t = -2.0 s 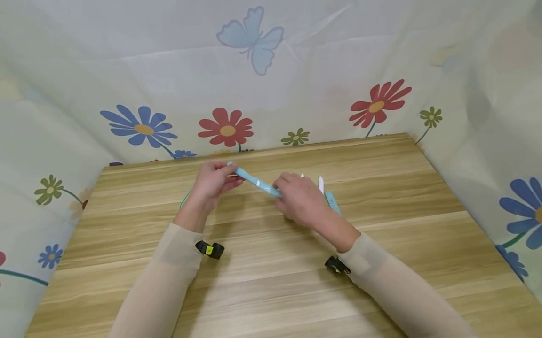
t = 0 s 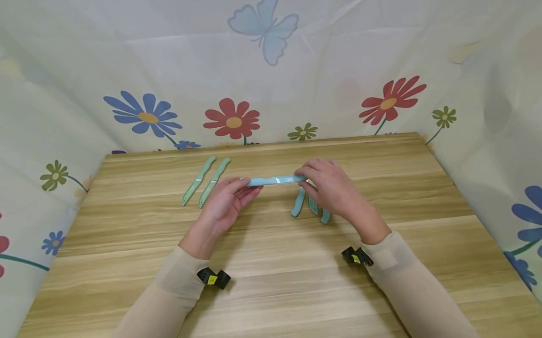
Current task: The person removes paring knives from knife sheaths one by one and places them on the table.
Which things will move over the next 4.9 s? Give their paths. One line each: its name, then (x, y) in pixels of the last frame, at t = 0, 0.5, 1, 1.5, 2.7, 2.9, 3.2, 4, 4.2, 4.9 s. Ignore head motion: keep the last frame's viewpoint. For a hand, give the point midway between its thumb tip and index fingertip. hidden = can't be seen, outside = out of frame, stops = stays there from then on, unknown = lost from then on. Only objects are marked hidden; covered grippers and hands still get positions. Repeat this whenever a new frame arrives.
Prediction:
blue knife sheath: (292, 179) (292, 178) (292, 179) (290, 181) (289, 183) (287, 185) (282, 187) stops
left hand: (247, 179) (243, 174) (252, 175) (260, 182) (257, 185) (257, 186) (258, 187) (260, 190) stops
right hand: (291, 180) (291, 179) (290, 181) (287, 182) (281, 182) (275, 185) (273, 187) (278, 188) stops

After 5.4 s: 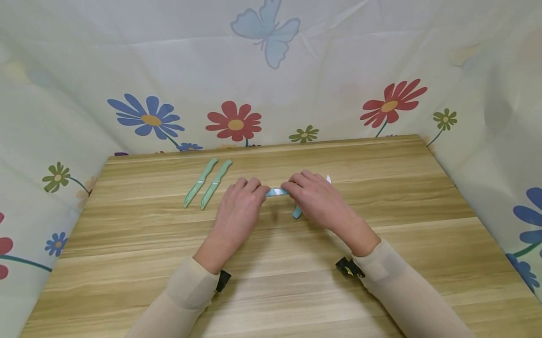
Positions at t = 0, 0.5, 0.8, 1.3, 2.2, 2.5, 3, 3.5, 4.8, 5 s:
blue paring knife with white blade: (269, 192) (269, 192) (268, 191) (268, 192) (267, 190) (266, 190) (265, 189) (265, 189) (260, 187) (258, 186)
blue knife sheath: (286, 192) (287, 191) (289, 190) (291, 190) (292, 187) (293, 187) (293, 186) (294, 187) (300, 182) (300, 182)
left hand: (261, 194) (261, 193) (260, 192) (260, 192) (258, 191) (257, 191) (256, 190) (256, 190) (250, 187) (249, 187)
right hand: (281, 193) (282, 192) (283, 191) (285, 190) (286, 188) (287, 187) (287, 187) (289, 186) (295, 183) (295, 183)

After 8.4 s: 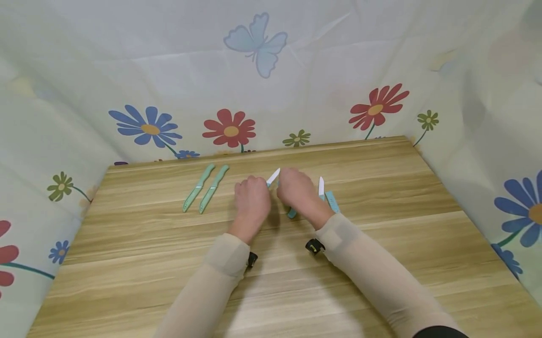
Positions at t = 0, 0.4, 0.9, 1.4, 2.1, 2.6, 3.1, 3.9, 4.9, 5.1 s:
blue paring knife with white blade: (266, 186) (268, 187) (269, 188) (271, 189) stops
left hand: (257, 191) (259, 192) (260, 191) (262, 193) (266, 193) (267, 194) (264, 191) (262, 188) (248, 182) (240, 178)
right hand: (281, 191) (276, 191) (275, 191) (277, 194) (279, 191) (280, 189) (277, 184) (277, 183) (274, 183) (271, 185)

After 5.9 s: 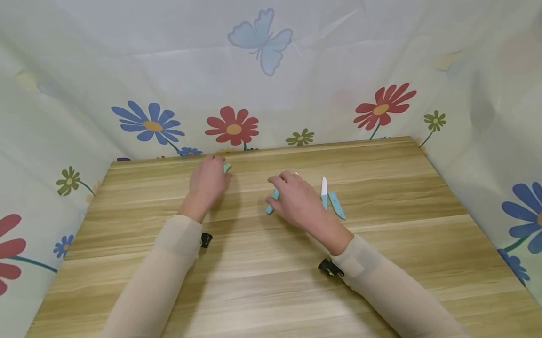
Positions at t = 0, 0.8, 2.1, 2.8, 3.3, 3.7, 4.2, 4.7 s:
green paring knife in sheath: (225, 170) (227, 166) (225, 186) (231, 185) (232, 185) (238, 181) (247, 174) (254, 165)
left hand: (223, 169) (223, 166) (221, 172) (219, 176) (219, 176) (220, 172) (223, 164) (223, 152)
right hand: (264, 190) (258, 194) (244, 197) (237, 211) (240, 206) (246, 201) (254, 195) (264, 188)

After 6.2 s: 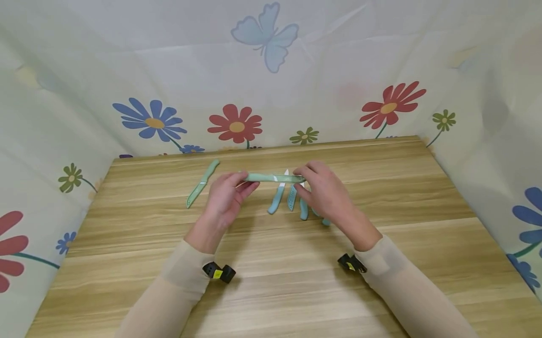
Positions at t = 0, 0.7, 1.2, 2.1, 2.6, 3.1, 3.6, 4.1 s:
green paring knife in sheath: (274, 178) (275, 181) (275, 183) (275, 183) (275, 184) (275, 186) (277, 190) (277, 193)
left hand: (244, 172) (244, 178) (244, 176) (263, 184) (261, 185) (261, 186) (264, 192) (265, 194)
right hand: (289, 181) (288, 182) (289, 182) (288, 183) (287, 183) (286, 186) (280, 191) (280, 194)

